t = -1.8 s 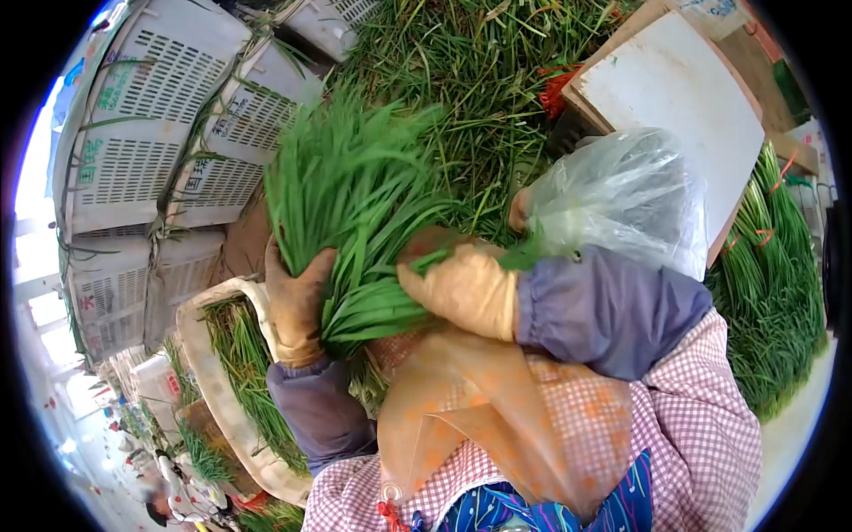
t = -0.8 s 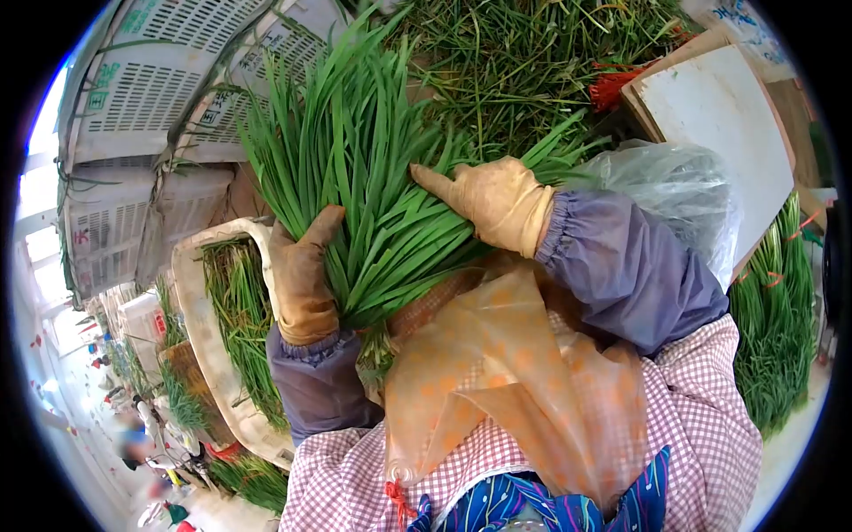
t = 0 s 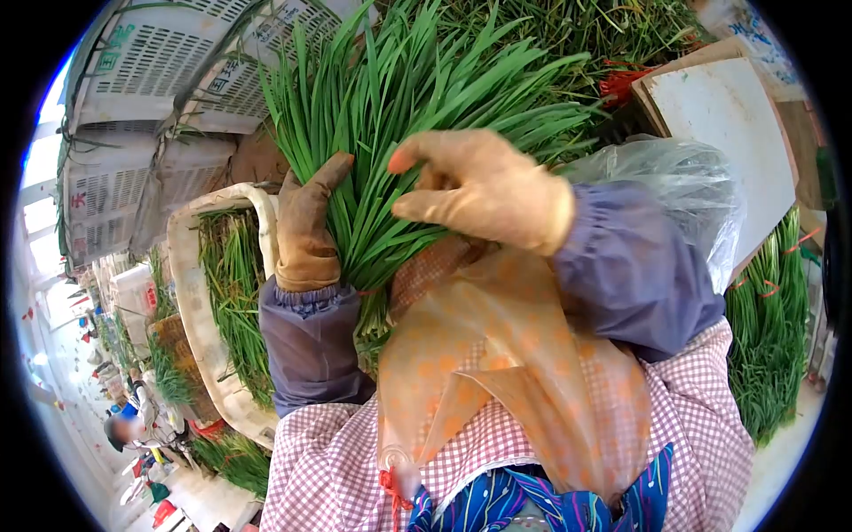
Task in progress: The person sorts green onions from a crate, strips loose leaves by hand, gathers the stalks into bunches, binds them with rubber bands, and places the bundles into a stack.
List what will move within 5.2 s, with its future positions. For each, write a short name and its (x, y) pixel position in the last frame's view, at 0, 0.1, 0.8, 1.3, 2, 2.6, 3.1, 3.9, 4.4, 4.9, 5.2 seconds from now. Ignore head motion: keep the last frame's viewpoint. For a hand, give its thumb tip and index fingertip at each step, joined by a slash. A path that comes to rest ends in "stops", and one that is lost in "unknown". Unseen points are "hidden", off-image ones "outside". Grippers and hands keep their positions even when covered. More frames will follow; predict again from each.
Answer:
green onion bundle tied with a red band: (379, 180) (372, 174) (379, 187) (372, 178) (382, 164) (463, 184) (449, 179) (457, 182) (459, 181) (472, 196) (469, 196)
left hand: (348, 159)/(344, 144) (339, 161)/(344, 146) (342, 156)/(341, 145) (346, 153)/(339, 143) (363, 155)/(348, 141) (460, 284)/(478, 222) (388, 264)/(367, 166) (399, 257)/(356, 176) (402, 259)/(361, 178) (431, 267)/(431, 227) (428, 282)/(426, 246)
right hand: (408, 204)/(411, 182) (374, 211)/(381, 206) (443, 420)/(430, 406) (397, 224)/(394, 201) (388, 267)/(397, 246) (494, 175)/(496, 159) (540, 115)/(537, 95) (579, 174)/(576, 152) (551, 180)/(546, 182) (608, 164)/(605, 168) (740, 122)/(744, 101)

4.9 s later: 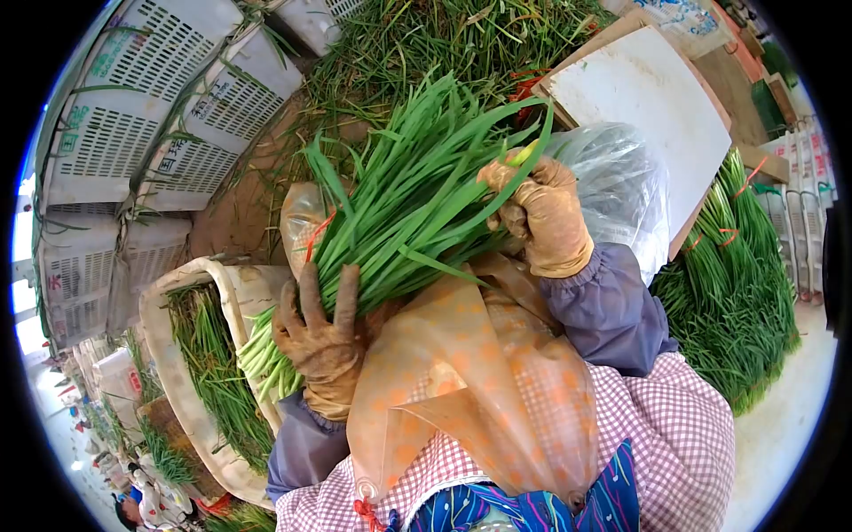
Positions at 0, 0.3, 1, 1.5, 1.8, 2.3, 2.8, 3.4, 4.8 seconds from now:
green onion bundle tied with a red band: (386, 233) (385, 233) (357, 285) (328, 265) (347, 273) (378, 247) (731, 240) (675, 396) hidden
left hand: (367, 304)/(352, 267) (368, 317)/(353, 285) (334, 341)/(297, 301) (278, 311)/(257, 195) (280, 309)/(288, 174) (266, 245)/(304, 180) (658, 323)/(661, 212) (568, 222)/(554, 198) (404, 306)/(401, 269)
right hand: (493, 171)/(492, 176) (620, 85)/(621, 63) (399, 302)/(354, 228) (525, 179)/(484, 99) (381, 321)/(355, 191) (513, 261)/(527, 34) (744, 290)/(741, 226) (705, 418)/(701, 407) (535, 18)/(535, 22)

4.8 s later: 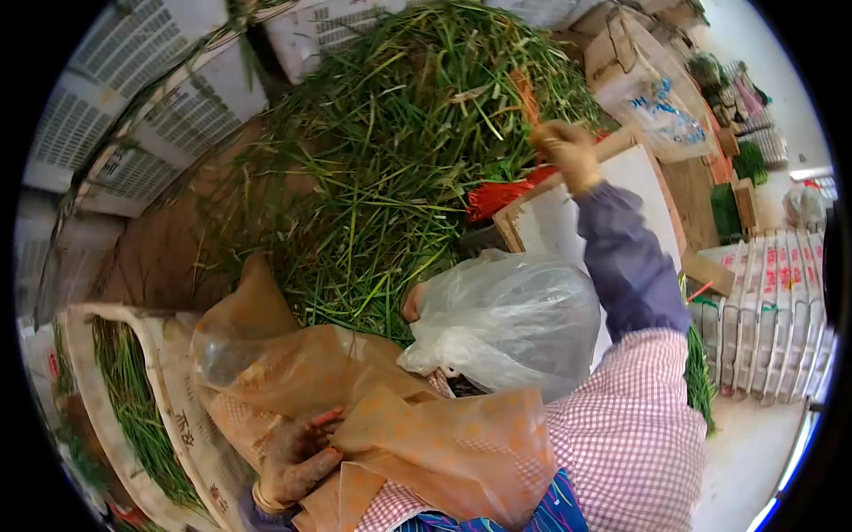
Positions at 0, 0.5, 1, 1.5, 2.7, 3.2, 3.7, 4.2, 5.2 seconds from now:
loose bunch of green onions: hidden hidden hidden (204, 501) (158, 497) (143, 490) (106, 450) (58, 209) (276, 350)
red binding strip: (526, 97) hidden hidden hidden hidden hidden hidden hidden (608, 229)
left hand: (336, 455)/(332, 409) (257, 528)/(243, 488) (153, 500)/(151, 495) outside (166, 510)/(152, 494) (153, 477)/(142, 464) (193, 469)/(162, 456) (142, 471)/(131, 457) (282, 473)/(297, 419)
right hand: (535, 133)/(533, 135) (585, 198)/(590, 172) (176, 358)/(164, 342) (209, 495)/(194, 493) (173, 473)/(148, 473) (168, 519)/(121, 499) unknown

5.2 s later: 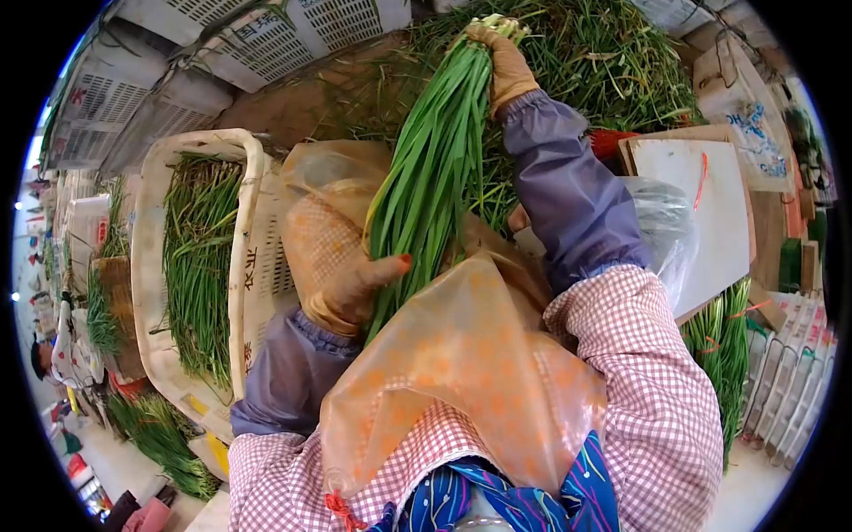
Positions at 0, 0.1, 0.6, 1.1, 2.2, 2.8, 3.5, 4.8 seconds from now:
loose bunch of green onions: (433, 153) (441, 153) (432, 102) (394, 8) (312, 254) (320, 247) (329, 239) (343, 242)
left hand: (399, 260)/(428, 223) (431, 268)/(452, 242) (390, 188)/(395, 186) outside (314, 353)/(295, 334) (315, 364)/(312, 364) (334, 364)/(319, 351) (344, 369)/(314, 326)
right hand: (476, 29)/(467, 31) (472, 28)/(463, 30) (508, 33)/(487, 38) (380, 137)/(357, 133) outside (404, 152)/(402, 155) (405, 261)/(407, 266) (518, 71)/(518, 56)

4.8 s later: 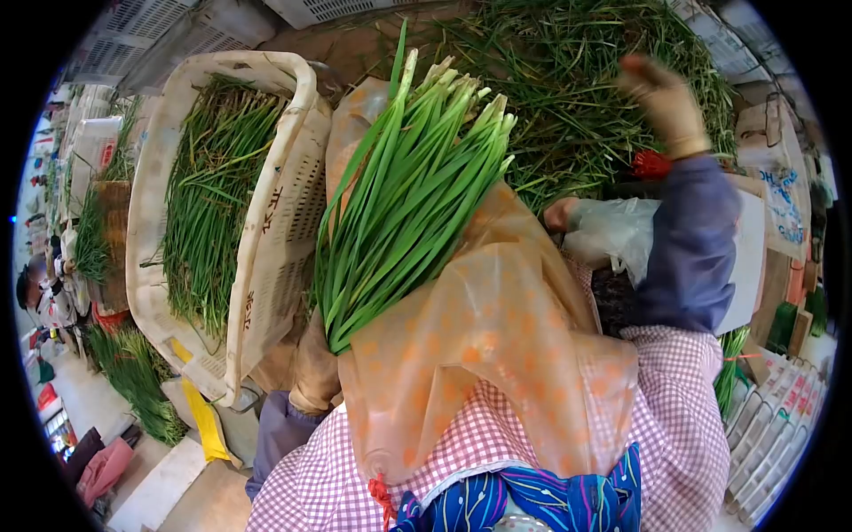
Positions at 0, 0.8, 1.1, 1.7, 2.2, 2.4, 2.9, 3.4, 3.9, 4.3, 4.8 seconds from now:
right hand: (620, 77)/(621, 63) (375, 271)/(357, 272) (365, 275)/(356, 253) (550, 92)/(548, 66) (578, 63)/(572, 59) (477, 129)/(479, 117) (486, 118)/(460, 107) (453, 76)/(442, 72) (446, 79)/(441, 90) (474, 40)/(457, 50) (621, 24)/(613, 26)

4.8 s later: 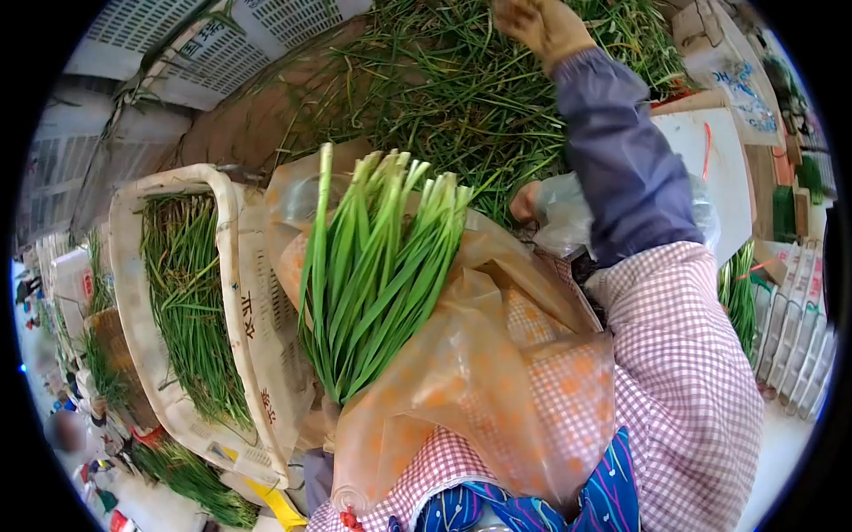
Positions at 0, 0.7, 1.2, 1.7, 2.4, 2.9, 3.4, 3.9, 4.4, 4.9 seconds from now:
loose bunch of green onions: hidden (382, 280) (391, 262) (390, 278) (389, 273) (352, 297) (346, 295) (355, 295) (344, 296) (329, 288)
small handful of green onion stalks: hidden hidden hidden hidden hidden (566, 113) (559, 159) (560, 140) (502, 157) (442, 189)
right hand: outside (456, 197)/(404, 199) (398, 153)/(387, 138) (526, 166)/(492, 178) (431, 173)/(421, 191) (675, 62)/(657, 48) (468, 202)/(451, 177) (604, 54)/(587, 48) (571, 63)/(559, 69) (409, 139)/(399, 145)

